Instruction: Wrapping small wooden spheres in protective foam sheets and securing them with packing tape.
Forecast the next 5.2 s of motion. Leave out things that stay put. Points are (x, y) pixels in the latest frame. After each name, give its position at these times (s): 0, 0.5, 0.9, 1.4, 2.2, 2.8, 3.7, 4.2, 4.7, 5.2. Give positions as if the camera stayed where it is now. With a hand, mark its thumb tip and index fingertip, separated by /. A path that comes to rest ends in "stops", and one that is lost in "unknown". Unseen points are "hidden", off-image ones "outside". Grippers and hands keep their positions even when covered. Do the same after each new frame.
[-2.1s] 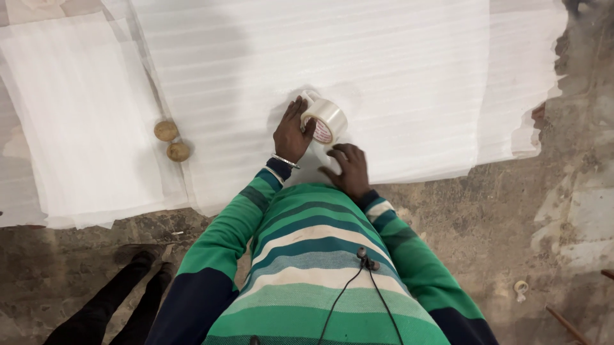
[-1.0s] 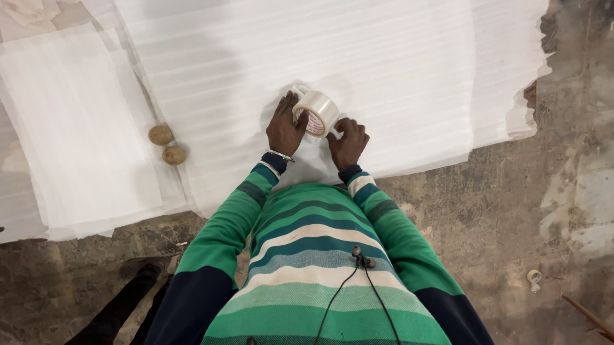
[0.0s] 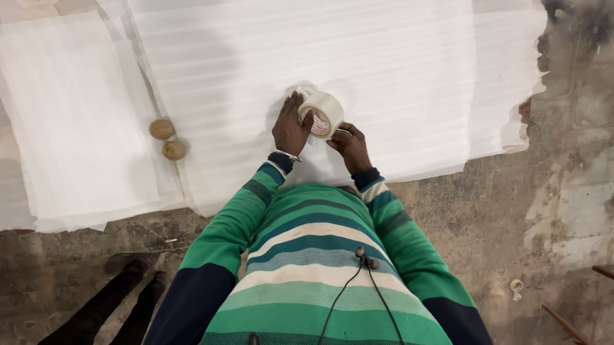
roll of clear packing tape: (321, 115) (324, 114) (322, 113) (320, 115) (348, 150) (353, 148) (342, 139) (345, 139) (351, 145) (357, 143)
small foam-wrapped bundle: (305, 98) (306, 100) (302, 99) (301, 100) (309, 108) (316, 109) (313, 104) (305, 101) (301, 102) (310, 95)
left hand: (310, 112)/(300, 95) (315, 127)/(301, 92) (333, 142)/(298, 91) (330, 130)/(303, 94) (324, 129)/(305, 96) (330, 137)/(311, 96) (311, 125)/(313, 90) (323, 131)/(331, 107) (324, 130)/(330, 108) (341, 120)/(342, 119)
right hand: (337, 131)/(337, 126) (335, 112)/(329, 109) (334, 105)/(322, 114) (320, 101)/(325, 89) (334, 139)/(335, 139) (338, 137)/(339, 136) (326, 129)/(327, 127) (330, 128)/(332, 127) (336, 137)/(344, 132) (343, 129)/(344, 126)

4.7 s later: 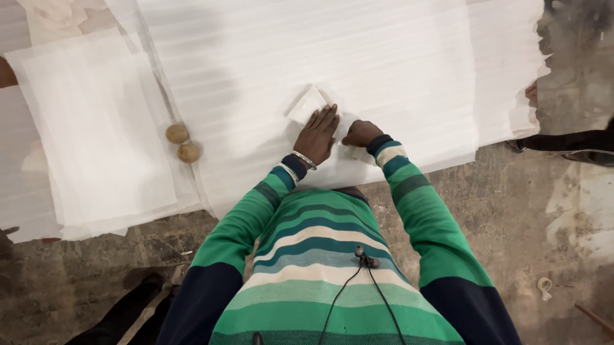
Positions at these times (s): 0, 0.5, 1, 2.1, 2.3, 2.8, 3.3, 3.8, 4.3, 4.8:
roll of clear packing tape: (360, 150) (366, 149) (375, 147) (380, 132) (384, 182) (415, 269) (442, 305) stops
small foam-wrapped bundle: (312, 109) (319, 102) (324, 104) (313, 113) (307, 129) (310, 165) (290, 143) (190, 84) (190, 84) hidden
small white foam sheet: (94, 128) (94, 128) (94, 128) (94, 128) (94, 128) (94, 128) (94, 128) (141, 186) (150, 193) (275, 141)
left hand: (333, 137)/(339, 114) (349, 126)/(350, 125) (352, 127)/(354, 125) (333, 124)/(335, 82) (320, 121)/(293, 87) (320, 169)/(296, 149) (295, 139)/(275, 139) (200, 93)/(184, 100) (186, 115)/(188, 123) (319, 143)/(322, 134)
right hand: (344, 142)/(352, 137) (351, 134)/(352, 131) (360, 129)/(360, 130) (383, 128)/(380, 126) (395, 188)/(394, 189) (393, 178)/(395, 165) (356, 168)/(354, 138) (365, 175)/(370, 154) (345, 177)/(346, 159) (349, 149)/(347, 132)

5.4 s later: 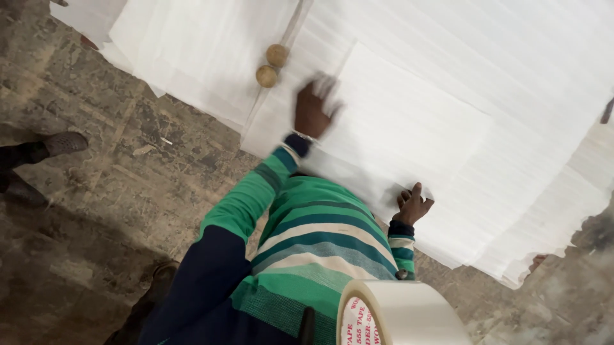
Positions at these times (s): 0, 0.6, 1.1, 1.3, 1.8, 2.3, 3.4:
small white foam sheet: (401, 129) (412, 128) (412, 128) (412, 128) (412, 128) (398, 106) (401, 109)
pair of wooden spheres: (272, 65) (294, 48) (407, 111) (402, 109) (366, 98) stops
left hand: (343, 103)/(334, 80) (299, 53)/(286, 29) (401, 112)/(393, 94) (397, 110)/(385, 89) (325, 99)/(302, 78) (316, 93)/(310, 81) (341, 94)/(339, 74)
right hand: (417, 183)/(421, 185) (416, 184)/(427, 183) (418, 188)/(427, 191) (429, 199)/(448, 205) (339, 108)/(374, 74) (349, 113)/(366, 71) (351, 109)/(364, 70)

